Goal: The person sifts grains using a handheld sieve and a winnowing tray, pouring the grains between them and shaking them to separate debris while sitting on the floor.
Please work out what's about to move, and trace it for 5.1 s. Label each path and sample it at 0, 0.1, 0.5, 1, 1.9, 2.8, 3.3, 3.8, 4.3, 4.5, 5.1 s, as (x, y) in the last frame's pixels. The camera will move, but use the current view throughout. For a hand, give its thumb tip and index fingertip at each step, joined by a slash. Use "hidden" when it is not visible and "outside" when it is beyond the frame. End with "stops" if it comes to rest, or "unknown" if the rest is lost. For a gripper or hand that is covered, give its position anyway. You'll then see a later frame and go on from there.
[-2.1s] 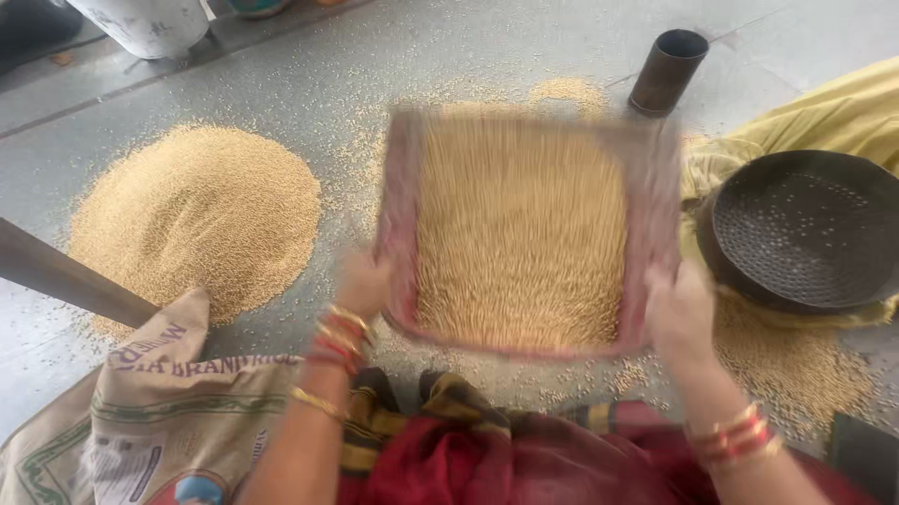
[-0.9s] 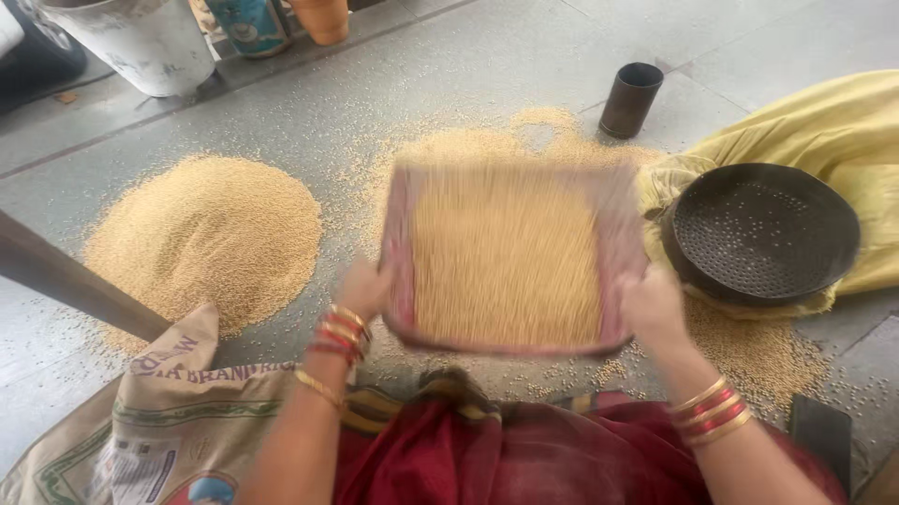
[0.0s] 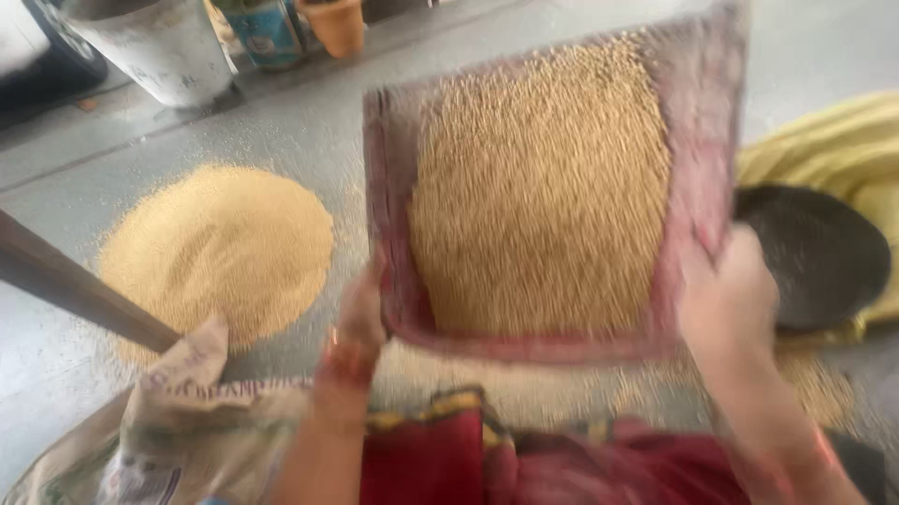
red woven winnowing tray: (548, 203) (545, 261) (550, 243) (538, 351) (532, 276) (576, 167) (545, 300) (557, 340) (596, 327) (579, 338) (589, 313)
left hand: (391, 252)/(423, 256) (405, 272)/(434, 283) (413, 276)/(437, 289) (446, 317)/(442, 318) (416, 274)/(424, 271) (400, 220)/(405, 217) (432, 302)/(420, 303) (440, 337)/(459, 330) (440, 334)/(467, 317) (408, 322)/(446, 304) (398, 343)/(448, 328)
right hand: (683, 259)/(702, 258) (665, 293)/(679, 290) (680, 288)/(687, 297) (660, 370)/(668, 373) (645, 325)/(652, 333) (715, 256)/(731, 260) (679, 319)/(690, 322) (679, 372)/(689, 371) (729, 452)/(715, 421) (774, 461)/(759, 429) (810, 480)/(790, 457)

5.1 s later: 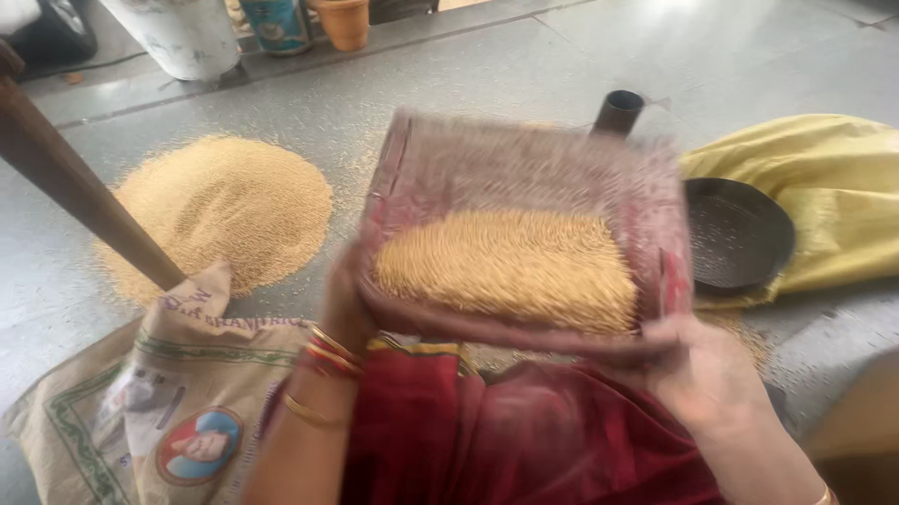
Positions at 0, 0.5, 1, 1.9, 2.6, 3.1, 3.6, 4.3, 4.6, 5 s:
red woven winnowing tray: (525, 236) (473, 188) (483, 216) (472, 216) (478, 234) (467, 214) (461, 211) (456, 247) (467, 286) (476, 303)
left hand: (376, 250)/(416, 244) (345, 230)/(379, 227) (367, 237)/(396, 234) (365, 271)/(388, 267) (380, 254)/(413, 258) (371, 241)/(397, 243) (356, 251)/(386, 246) (385, 281)/(386, 273) (403, 321)/(396, 322) (446, 433)/(442, 434)
right hand: (687, 364)/(676, 351) (616, 351)/(616, 341) (610, 361)/(600, 356) (599, 352)/(600, 344) (597, 353)/(598, 339) (610, 354)/(612, 345) (600, 334)/(600, 322) (565, 322)/(556, 316) (561, 342)/(562, 339) (566, 336)/(577, 333)

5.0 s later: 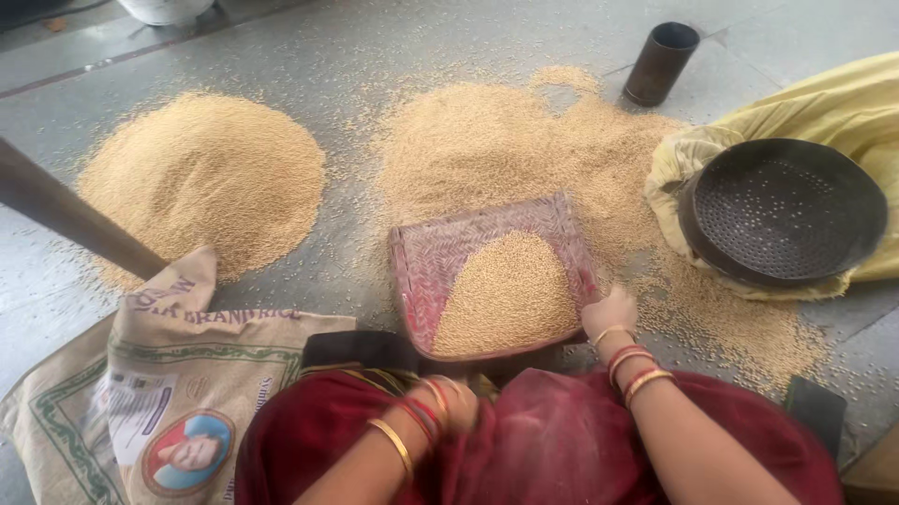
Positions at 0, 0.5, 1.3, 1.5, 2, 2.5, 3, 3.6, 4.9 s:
red woven winnowing tray: (494, 281) (466, 269) (468, 259) (468, 264) (464, 257) (484, 280) (484, 293) (489, 281) (501, 247)
left hand: (461, 418)/(457, 417) (419, 232)/(415, 222) (420, 210)/(421, 204) (410, 210)/(413, 204) (414, 205)/(418, 199) (410, 228)/(407, 224) (401, 252)/(403, 255) (402, 292)/(387, 302) (404, 247)/(419, 251)
right hand: (588, 308)/(599, 305) (528, 233)/(535, 227) (498, 162)/(507, 177) (515, 200)/(527, 203) (459, 248)/(474, 246) (557, 214)/(571, 203) (617, 312)/(624, 310) (622, 238)/(632, 224) (585, 265)/(589, 269)

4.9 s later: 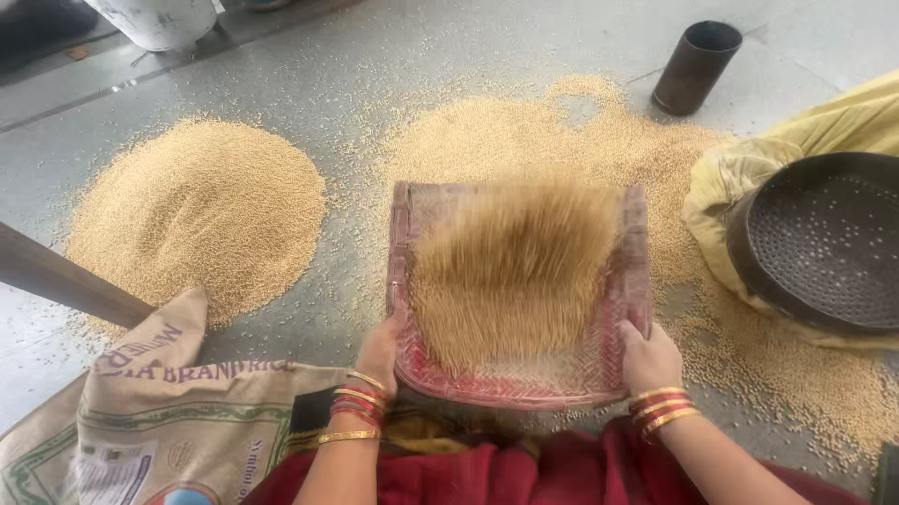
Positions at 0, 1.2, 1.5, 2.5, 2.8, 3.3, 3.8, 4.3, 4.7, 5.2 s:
red woven winnowing tray: (517, 292) (521, 285) (551, 216) (528, 276) (537, 218) (548, 195) (534, 234) (520, 302) (544, 245) (599, 159)
left hand: (401, 298)/(422, 297) (407, 284)/(427, 297) (382, 259)/(411, 247) (408, 269)/(423, 277) (397, 261)/(426, 258) (375, 255)/(406, 253) (392, 250)/(388, 254) (395, 292)/(421, 287) (392, 269)/(427, 263) (390, 231)/(403, 229)
right hand: (622, 314)/(626, 316) (623, 307)/(631, 311) (681, 278)/(680, 279) (635, 301)/(642, 307) (660, 274)/(659, 277) (684, 264)/(686, 248) (662, 268)/(668, 271) (628, 307)/(633, 320) (660, 297)/(662, 296) (731, 247)/(728, 248)

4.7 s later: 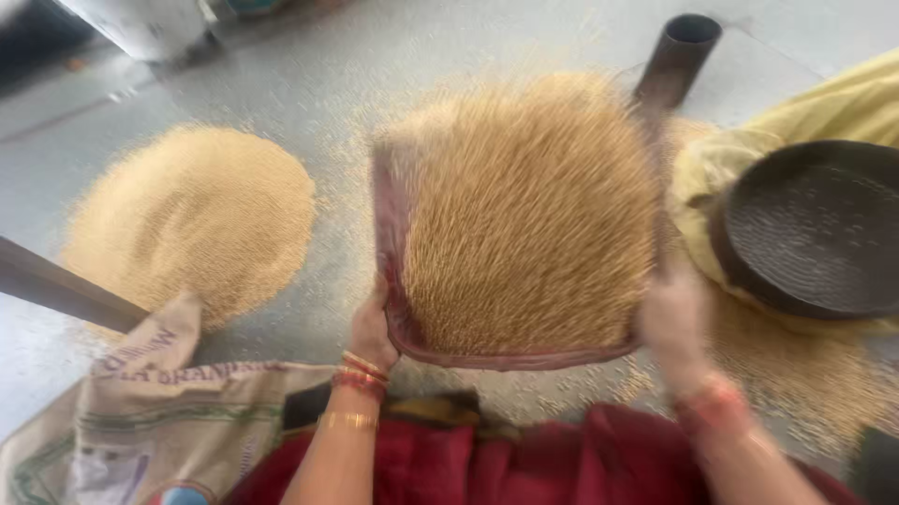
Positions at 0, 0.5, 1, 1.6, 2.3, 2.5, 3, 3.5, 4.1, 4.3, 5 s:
red woven winnowing tray: (520, 245) (560, 162) (518, 295) (463, 216) (191, 145) (178, 146) (435, 185) (455, 191) stops
black smartphone: (879, 456) (879, 456) (879, 456) (879, 456) (879, 456) (879, 456) (879, 456) (879, 456) (879, 456) (889, 468) outside
left hand: (379, 275)/(415, 268) (376, 238)/(390, 236) (413, 317)/(431, 318) (390, 300)/(398, 300) (161, 218)/(171, 191) (163, 213)/(172, 186) (414, 258)/(421, 260) (457, 246)/(454, 240) (489, 438)/(476, 385) (441, 468)/(442, 466) (493, 491)/(474, 481)
right hand: (640, 292)/(643, 290) (704, 240)/(703, 241) (631, 311)/(635, 318) (661, 262)/(654, 267) (591, 292)/(598, 298) (591, 296)/(587, 299) (644, 289)/(636, 294) (623, 319)/(621, 318) (707, 313)/(706, 303) outside/(863, 437) outside

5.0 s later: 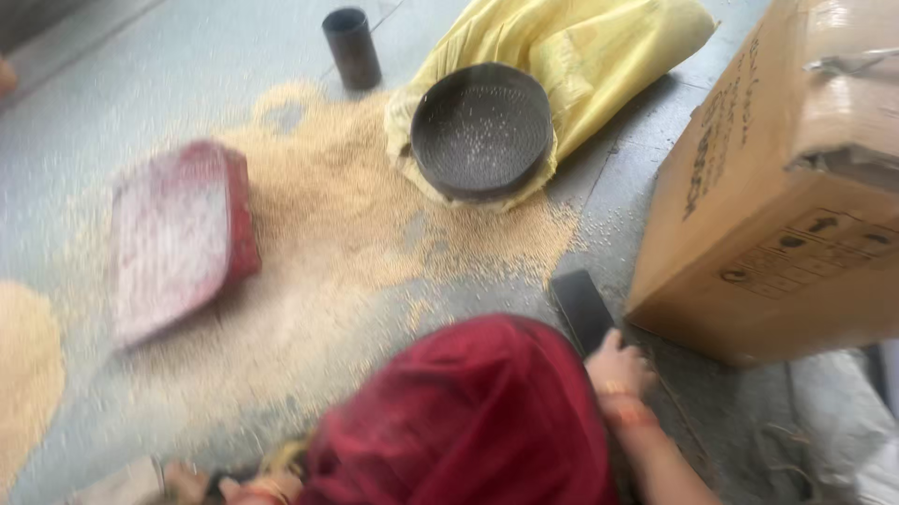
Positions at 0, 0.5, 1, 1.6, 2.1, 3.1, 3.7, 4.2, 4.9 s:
round dark metal sieve: (480, 132) (480, 132) (480, 132) (480, 132) (497, 119) (273, 215) (344, 145) (365, 147) (363, 151)
black smartphone: (584, 314) (568, 292) (568, 292) hidden hidden hidden hidden hidden hidden
left hand: (296, 484)/(287, 487) (357, 370)/(354, 367) (405, 305)/(353, 282) (412, 234)/(374, 216) (363, 293)/(339, 280) (268, 210)/(217, 225) (358, 148)/(308, 137) (373, 157)/(327, 151) (359, 158)/(318, 158)
right hand: (590, 355)/(619, 332) (560, 226)/(589, 220) (430, 258)/(463, 218) (392, 199)/(386, 167) (468, 183)/(472, 171) (410, 204)/(428, 185) (407, 173)/(401, 169) (512, 121)/(515, 126) (457, 156)/(459, 163)

